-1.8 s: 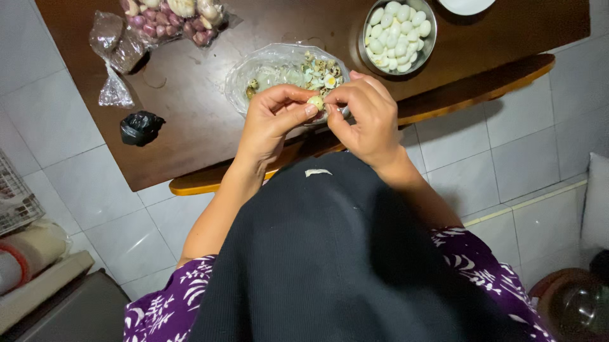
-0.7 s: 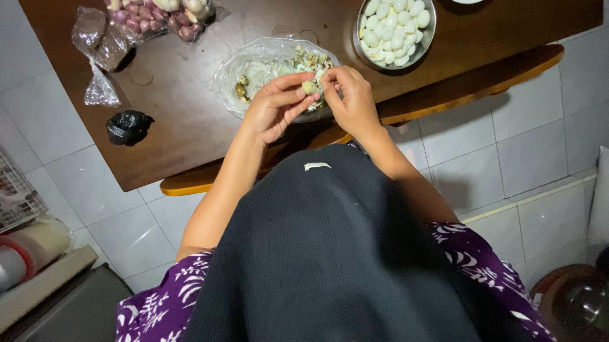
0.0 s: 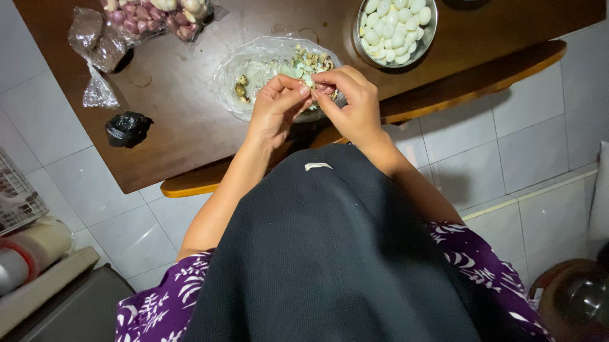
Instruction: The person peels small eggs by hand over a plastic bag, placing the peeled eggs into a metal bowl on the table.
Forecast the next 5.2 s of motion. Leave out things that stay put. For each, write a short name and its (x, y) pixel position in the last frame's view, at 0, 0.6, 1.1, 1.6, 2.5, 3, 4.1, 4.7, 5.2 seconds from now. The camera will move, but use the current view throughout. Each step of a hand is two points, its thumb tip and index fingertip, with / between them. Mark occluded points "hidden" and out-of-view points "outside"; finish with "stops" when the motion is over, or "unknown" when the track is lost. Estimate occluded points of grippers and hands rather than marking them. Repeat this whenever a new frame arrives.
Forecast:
small pale quail egg: (307, 82) (314, 99) (315, 99) (313, 94) (318, 92) (312, 86) (309, 81) (310, 89) (313, 90)
left hand: (304, 88)/(300, 85) (314, 111)/(312, 93) (318, 108)/(311, 96) (314, 103)/(307, 92) (317, 102)/(315, 85) (310, 95)/(305, 72) (307, 89)/(306, 78) (312, 96)/(302, 90) (314, 99)/(304, 91)
right hand: (317, 91)/(317, 77) (328, 103)/(329, 96) (328, 99)/(332, 95) (324, 98)/(324, 87) (330, 90)/(333, 86) (329, 86)/(330, 86) (319, 86)/(321, 78) (324, 95)/(325, 88) (324, 91)/(330, 85)

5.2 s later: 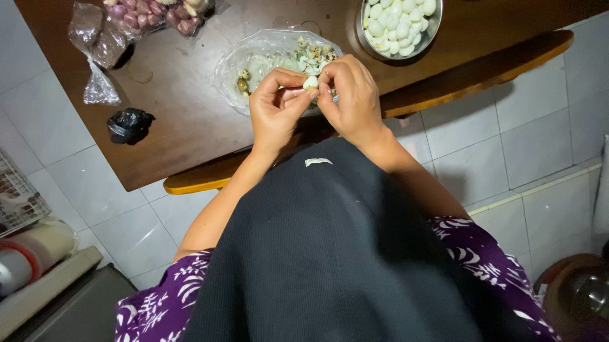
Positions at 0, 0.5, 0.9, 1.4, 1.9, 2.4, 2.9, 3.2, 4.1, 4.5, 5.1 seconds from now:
left hand: (311, 93)/(302, 85) (311, 91)/(308, 75) (307, 89)/(304, 72) (308, 92)/(303, 78) (310, 92)/(306, 80) (314, 90)/(309, 70) (307, 88)/(302, 72) (308, 90)/(303, 78) (308, 87)/(304, 74) (302, 83)/(298, 72) (307, 86)/(305, 72)
right hand: (322, 85)/(328, 78) (328, 75)/(333, 72) (328, 70)/(324, 68) (318, 84)/(317, 75) (322, 82)/(323, 79) (320, 82)/(325, 79) (325, 72)/(321, 69) (316, 83)/(314, 71) (323, 80)/(325, 79) (325, 74)/(326, 75) (314, 85)/(313, 70)

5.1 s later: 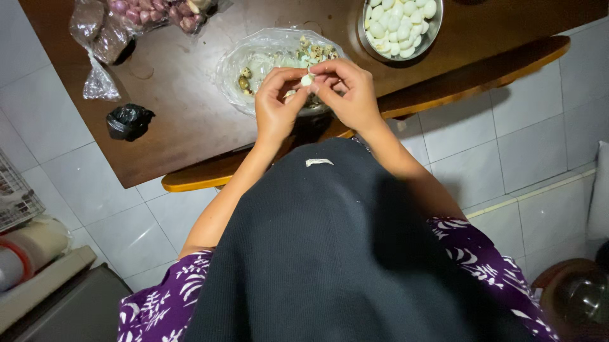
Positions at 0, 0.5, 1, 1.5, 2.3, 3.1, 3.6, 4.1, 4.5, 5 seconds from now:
small pale quail egg: (306, 81) (321, 96) (319, 96) (312, 87) (304, 84) (317, 94) (319, 97) (320, 99) (317, 96) (316, 91)
left hand: (308, 87)/(306, 73) (322, 103)/(317, 92) (320, 104)/(317, 91) (316, 96)/(308, 80) (306, 94)/(299, 75) (318, 100)/(314, 91) (318, 103)/(317, 95) (320, 107)/(320, 98) (322, 105)/(314, 91) (316, 100)/(313, 87)
right hand: (314, 86)/(314, 71) (332, 93)/(331, 86) (332, 90)/(333, 84) (330, 90)/(331, 85) (320, 80)/(316, 68) (330, 92)/(324, 83) (331, 92)/(327, 83) (332, 92)/(336, 88) (330, 89)/(332, 90) (324, 94)/(328, 84)

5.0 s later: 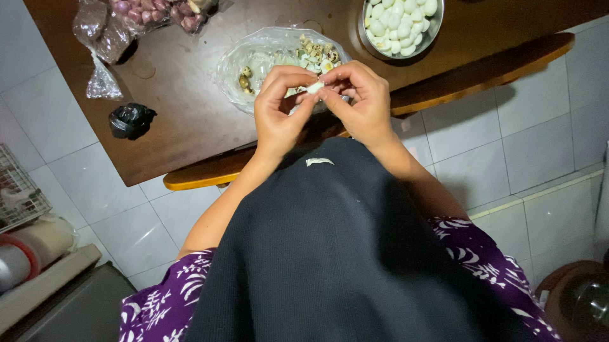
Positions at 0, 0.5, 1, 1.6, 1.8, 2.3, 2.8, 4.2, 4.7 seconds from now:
small pale quail egg: (315, 87) (315, 87) (311, 85) (310, 85) (311, 87) (310, 89) (314, 90) (305, 90) (379, 57)
left hand: (315, 97)/(312, 83) (315, 95)/(312, 77) (313, 92)/(309, 75) (314, 95)/(307, 78) (315, 96)/(309, 81) (317, 95)/(310, 84) (314, 98)/(314, 84) (304, 90)/(301, 84) (366, 55)/(371, 52)
right hand: (323, 91)/(326, 80) (328, 82)/(331, 82) (332, 77)/(332, 78) (324, 87)/(323, 79) (324, 86)/(322, 78) (324, 88)/(324, 80) (328, 89)/(331, 83) (325, 89)/(328, 72) (381, 61)/(387, 54)

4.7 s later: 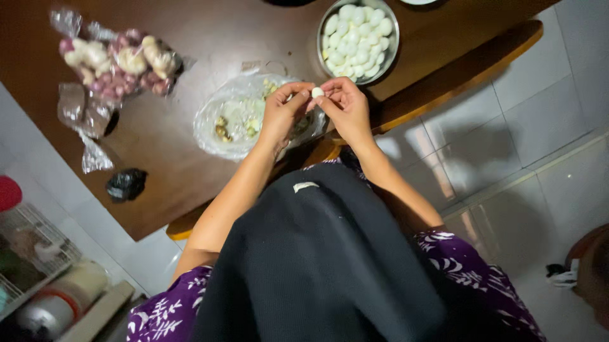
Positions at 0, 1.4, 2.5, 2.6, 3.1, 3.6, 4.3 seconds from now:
olive-green quail egg: hidden hidden (233, 130) (231, 125) (226, 134) (228, 138) (227, 145)
left hand: (305, 93)/(311, 88) (278, 120)/(279, 116) (217, 136)/(216, 131) (219, 134)/(215, 126) (220, 125)/(223, 112) (224, 127)/(226, 114) (232, 134)/(229, 121)
right hand: (318, 98)/(323, 90) (284, 119)/(291, 115) (237, 135)/(229, 124) (234, 131)/(224, 122) (232, 142)/(230, 127) (237, 141)/(229, 129) (234, 150)/(223, 138)

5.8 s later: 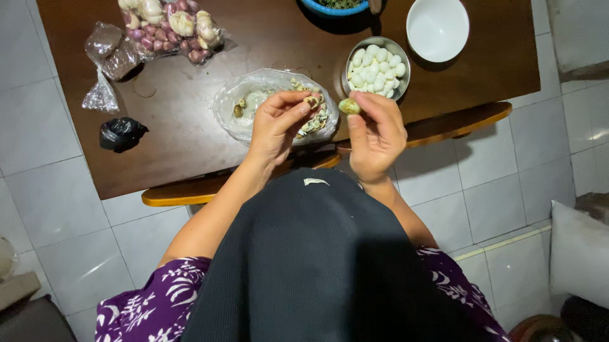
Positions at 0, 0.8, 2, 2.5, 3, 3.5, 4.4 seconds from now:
brown-speckled quail egg: (310, 103) (310, 105) (256, 108) (292, 110) (305, 122) (307, 122) (303, 115)
olive-green quail egg: (349, 106) (332, 105) hidden hidden hidden hidden hidden
left hand: (305, 104)/(308, 94) (301, 107)/(307, 95) (253, 115)/(252, 107) (291, 117)/(289, 105) (302, 128)/(301, 116) (303, 128)/(303, 115) (296, 119)/(297, 113)
right hand: (353, 113)/(359, 96) (334, 112)/(338, 93) (261, 111)/(259, 104) (300, 112)/(302, 107) (314, 123)/(316, 120) (316, 121)/(318, 118) (313, 120)/(313, 110)

